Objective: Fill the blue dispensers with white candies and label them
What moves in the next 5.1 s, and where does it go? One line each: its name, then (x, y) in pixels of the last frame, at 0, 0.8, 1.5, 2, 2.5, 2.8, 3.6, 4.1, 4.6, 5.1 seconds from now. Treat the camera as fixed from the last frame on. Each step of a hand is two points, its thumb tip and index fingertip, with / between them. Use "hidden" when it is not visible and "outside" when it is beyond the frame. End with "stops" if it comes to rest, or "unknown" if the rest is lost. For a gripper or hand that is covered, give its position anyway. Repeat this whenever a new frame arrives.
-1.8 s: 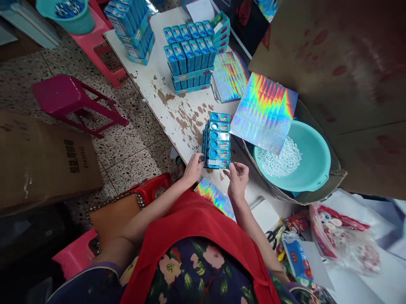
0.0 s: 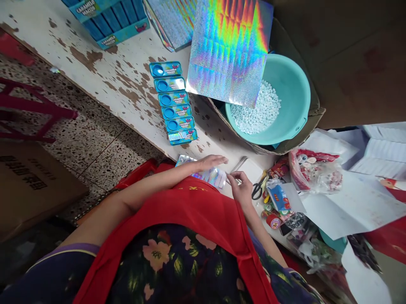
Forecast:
small holographic label sheet: (206, 174) (192, 174) (192, 174) (199, 171) (201, 171) (201, 172) (189, 167) (189, 167) (189, 167) (197, 171)
holographic label strip: (236, 168) (173, 131) (178, 124) stops
holographic label strip: hidden hidden hidden hidden hidden hidden (227, 160) (173, 115) (176, 111) (176, 110)
left hand: (224, 165)/(225, 167) (161, 130)/(162, 142) (163, 146)/(167, 132) (212, 167)/(210, 167) (210, 166)/(209, 168) (210, 166)/(209, 168) (220, 164)/(215, 171) (163, 114)/(163, 114) (162, 113)/(161, 108) (173, 154)/(178, 151)
right hand: (229, 175)/(231, 177) (183, 125)/(186, 128) (190, 116)/(196, 115) (217, 170)/(218, 165) (215, 177)/(215, 171) (216, 174)/(215, 173) (230, 158)/(230, 160) (181, 109)/(183, 113) (181, 107)/(192, 102) (210, 128)/(213, 126)

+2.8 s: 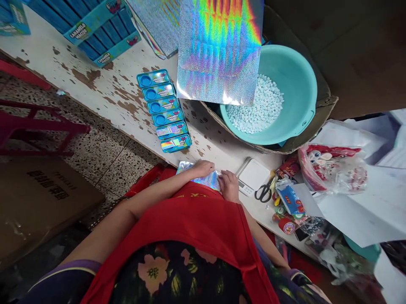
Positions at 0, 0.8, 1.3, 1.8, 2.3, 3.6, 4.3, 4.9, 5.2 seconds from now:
small holographic label sheet: (203, 177) (184, 176) (184, 176) (184, 176) (194, 179) (206, 178) stops
holographic label strip: hidden (226, 164) (164, 124) (168, 119) stops
holographic label strip: hidden hidden hidden hidden hidden (227, 175) (162, 121) (161, 106) (163, 105)
left hand: (213, 169)/(211, 171) (219, 169)/(215, 177) (153, 124)/(153, 124) (155, 123)/(154, 118) (171, 161)/(177, 158) (222, 174)/(224, 177) (154, 125)/(158, 120) (149, 118)/(150, 106) (158, 148)/(164, 144)
right hand: (219, 177)/(218, 176) (229, 162)/(229, 164) (170, 118)/(174, 121) (172, 114)/(183, 108) (205, 132)/(209, 129) (225, 176)/(226, 178) (173, 118)/(180, 122) (168, 101)/(180, 96) (188, 111)/(193, 108)

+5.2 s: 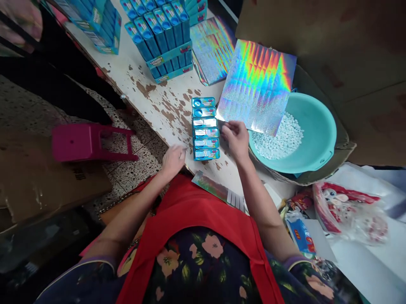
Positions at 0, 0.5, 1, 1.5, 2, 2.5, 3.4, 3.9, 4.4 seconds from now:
holographic label strip: hidden hidden hidden hidden (225, 187) (241, 186) (206, 132) (201, 112) (205, 113)
left hand: (188, 154)/(192, 151) (220, 183)/(220, 182) (220, 182)/(219, 182) (219, 182)/(219, 182) (220, 182)/(219, 182) (227, 177)/(228, 177) (199, 136)/(199, 131) (197, 111)/(192, 111) (184, 141)/(182, 144)
right hand: (224, 131)/(228, 129) (228, 192)/(231, 184) (225, 191)/(223, 185) (223, 190)/(224, 182) (227, 190)/(226, 190) (244, 187)/(245, 188) (214, 132)/(215, 135) (208, 111)/(213, 108) (229, 125)/(230, 121)

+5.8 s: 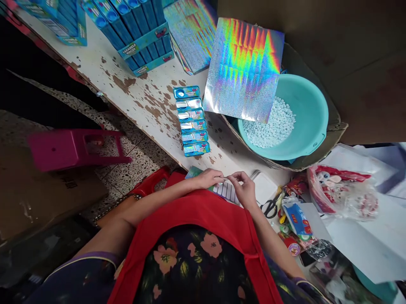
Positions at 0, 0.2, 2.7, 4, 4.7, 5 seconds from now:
tray of six blue dispensers: (192, 121) (192, 121) (139, 105) (143, 106) stops
left hand: (224, 182)/(221, 185) (222, 175)/(222, 180) (135, 108)/(133, 102) (210, 178)/(211, 170) (213, 174)/(212, 176) (212, 174)/(212, 176)
right hand: (231, 176)/(232, 179) (232, 170)/(234, 171) (131, 115)/(139, 97) (219, 185)/(221, 182) (215, 185)/(213, 182) (216, 186)/(214, 187)

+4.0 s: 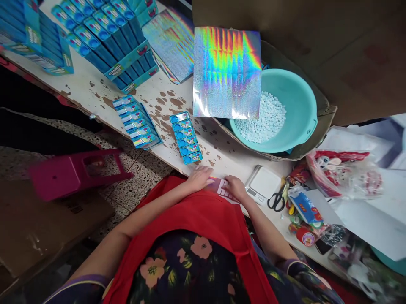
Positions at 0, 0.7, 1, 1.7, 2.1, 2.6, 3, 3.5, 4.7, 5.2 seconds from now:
small holographic label sheet: (218, 187) (213, 186) (214, 186) (202, 188) (202, 188) (202, 188) (209, 187) (208, 187) (200, 189) (200, 189)
holographic label strip: hidden hidden (217, 185) (216, 172) (190, 159) stops
left hand: (212, 180)/(212, 173) (215, 176)/(214, 178) (214, 176)/(214, 178) (212, 175)/(211, 181) (181, 161)/(182, 158) (183, 175)/(187, 164) (213, 175)/(211, 176) (211, 173)/(211, 176) (178, 151)/(179, 148) (180, 171)/(184, 163)
right hand: (223, 186)/(224, 183) (219, 187)/(217, 184) (219, 187)/(218, 189) (219, 169)/(221, 171) (193, 155)/(195, 157) (198, 154)/(204, 151) (217, 175)/(216, 172) (215, 185)/(213, 183) (190, 147)/(193, 148) (200, 145)/(204, 143)

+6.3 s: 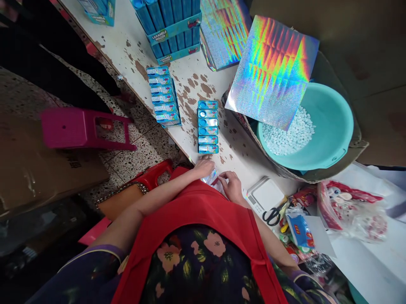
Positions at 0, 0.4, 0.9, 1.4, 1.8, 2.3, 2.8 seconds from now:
holographic label strip: (216, 178) (225, 172) (205, 131) stops
left hand: (214, 167)/(212, 169) (223, 174)/(223, 176) (196, 132)/(198, 128) (192, 145)/(199, 133) (209, 167)/(211, 163) (208, 165)/(209, 168) (209, 166)/(209, 168)
right hand: (220, 176)/(220, 178) (228, 171)/(229, 173) (210, 128)/(211, 131) (212, 128)/(219, 126) (219, 165)/(218, 164) (213, 180)/(211, 178) (214, 174)/(215, 170)

